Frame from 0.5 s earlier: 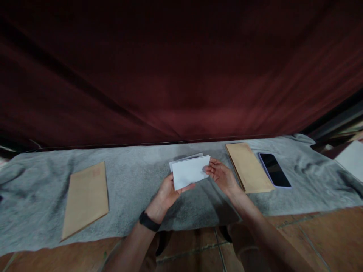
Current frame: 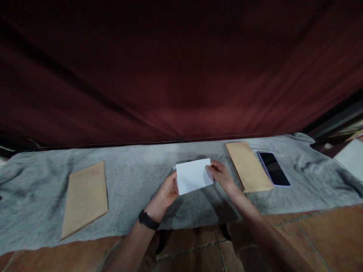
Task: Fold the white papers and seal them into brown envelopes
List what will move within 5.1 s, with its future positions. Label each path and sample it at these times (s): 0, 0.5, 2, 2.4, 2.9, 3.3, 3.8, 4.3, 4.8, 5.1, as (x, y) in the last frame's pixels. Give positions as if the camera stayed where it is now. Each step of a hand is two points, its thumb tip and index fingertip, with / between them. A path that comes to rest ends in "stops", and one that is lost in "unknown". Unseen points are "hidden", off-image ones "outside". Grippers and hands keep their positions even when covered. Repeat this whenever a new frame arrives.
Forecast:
left hand: (183, 169)/(191, 172) (183, 176)/(183, 172) (199, 186)/(195, 170) (200, 190)/(192, 173) (196, 190)/(192, 175) (196, 190)/(193, 175) (190, 192)/(192, 176) (187, 191)/(184, 176) (185, 190)/(183, 175) (187, 187)/(183, 173)
right hand: (206, 166)/(206, 169) (208, 171)/(207, 172) (194, 186)/(189, 174) (195, 186)/(190, 174) (202, 184)/(198, 172) (209, 181)/(205, 170) (195, 191)/(190, 176) (201, 187)/(198, 174) (209, 180)/(208, 168) (210, 176)/(208, 171)

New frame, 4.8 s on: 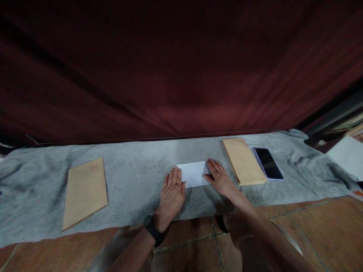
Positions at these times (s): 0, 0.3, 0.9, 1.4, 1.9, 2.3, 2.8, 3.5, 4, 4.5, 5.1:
folded white papers: (193, 175) (193, 174) (193, 173) (194, 164) (194, 177) (195, 181) stops
brown envelope with red stamp: (86, 192) (86, 192) (86, 192) (86, 192) (86, 192) (86, 192) (86, 192) (86, 192) (85, 189) (128, 173) (178, 155)
left hand: (183, 183)/(181, 170) (185, 181)/(181, 168) (186, 180)/(182, 167) (179, 169)/(179, 165) (174, 182)/(184, 179) (177, 184)/(184, 186) (194, 188)/(195, 174) (184, 189)/(179, 173) (88, 204)/(67, 208) unknown
right hand: (206, 175)/(206, 163) (207, 171)/(205, 166) (204, 170)/(206, 171) (206, 163)/(208, 164) (213, 178)/(204, 179) (217, 180)/(206, 183) (190, 183)/(187, 169) (199, 183)/(200, 169) (198, 182)/(196, 170) (197, 178)/(194, 169) (193, 166)/(191, 162)

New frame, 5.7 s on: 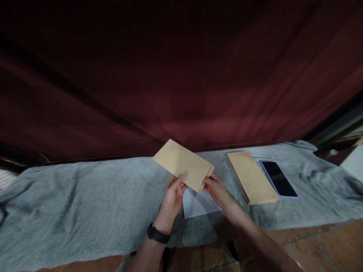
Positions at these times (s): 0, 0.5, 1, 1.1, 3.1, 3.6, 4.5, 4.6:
brown envelope with red stamp: (183, 165) (170, 171) (164, 172) (166, 172) (192, 195) (190, 197) (162, 185) (165, 185)
left hand: (181, 175)/(181, 170) (162, 179)/(173, 160) (147, 169)/(161, 160) (149, 169)/(163, 161) (173, 178)/(174, 159) (169, 176)/(172, 159) (131, 172)/(144, 167) (136, 172)/(148, 166)
right hand: (200, 178)/(199, 175) (194, 186)/(192, 186) (198, 181)/(199, 184) (201, 184)/(196, 183) unknown

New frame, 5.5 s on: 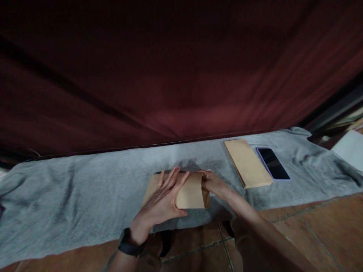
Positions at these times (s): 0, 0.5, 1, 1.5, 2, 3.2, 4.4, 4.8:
folded white papers: (199, 186) (199, 186) (200, 186) (199, 186) (209, 173) (203, 179) (201, 181) (199, 173)
brown envelope with red stamp: (176, 190) (170, 187) (160, 184) (157, 187) (159, 187) (162, 186) (170, 186) (173, 186)
left hand: (186, 215)/(189, 174) (178, 203)/(176, 167) (168, 196)/(168, 166) (163, 198)/(166, 168) (166, 200)/(168, 168) (171, 201)/(171, 167) (178, 201)/(181, 168) (180, 201)/(184, 168)
right hand: (196, 184)/(191, 183) (195, 177)/(194, 181) (209, 179)/(212, 175) (210, 181)/(211, 180) (218, 169)/(216, 168) (215, 175)/(211, 173) (205, 176)/(207, 181) (200, 179)/(198, 182)

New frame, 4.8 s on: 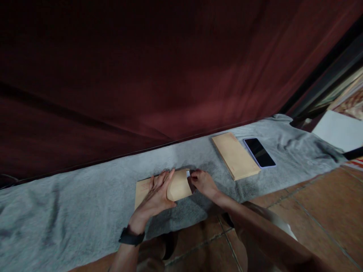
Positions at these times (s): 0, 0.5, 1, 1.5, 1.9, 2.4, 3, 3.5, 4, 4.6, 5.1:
brown envelope with red stamp: (164, 190) (165, 189) (165, 189) (173, 168) (178, 163) (180, 168) (181, 177) stops
left hand: (173, 203)/(173, 170) (174, 203)/(174, 170) (174, 202)/(175, 170) (174, 188)/(170, 164) (183, 184)/(169, 173) (185, 194)/(168, 175) unknown
right hand: (191, 178)/(189, 182) (192, 178)/(190, 177) (192, 175)/(192, 173) (192, 173)/(192, 173) (192, 176)/(193, 176) (193, 188)/(195, 186) (198, 195)/(189, 186) (196, 196)/(189, 196) (202, 198)/(190, 196) (190, 189)/(182, 182) (184, 185)/(178, 177)

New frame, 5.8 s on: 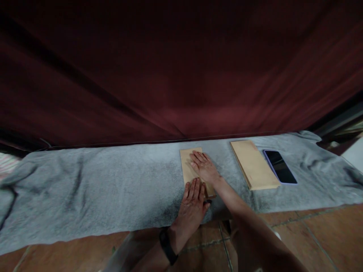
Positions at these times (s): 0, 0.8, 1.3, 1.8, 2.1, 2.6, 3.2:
left hand: (209, 203)/(204, 185) (190, 183)/(195, 180) (198, 169)/(195, 157) (193, 170)/(190, 158) (190, 171)/(187, 160) (194, 182)/(196, 171) (200, 201)/(203, 191)
right hand: (192, 164)/(190, 156) (199, 181)/(191, 174) (199, 186)/(197, 173) (201, 187)/(197, 172) (204, 188)/(200, 174) (211, 198)/(203, 183) (215, 196)/(211, 195)

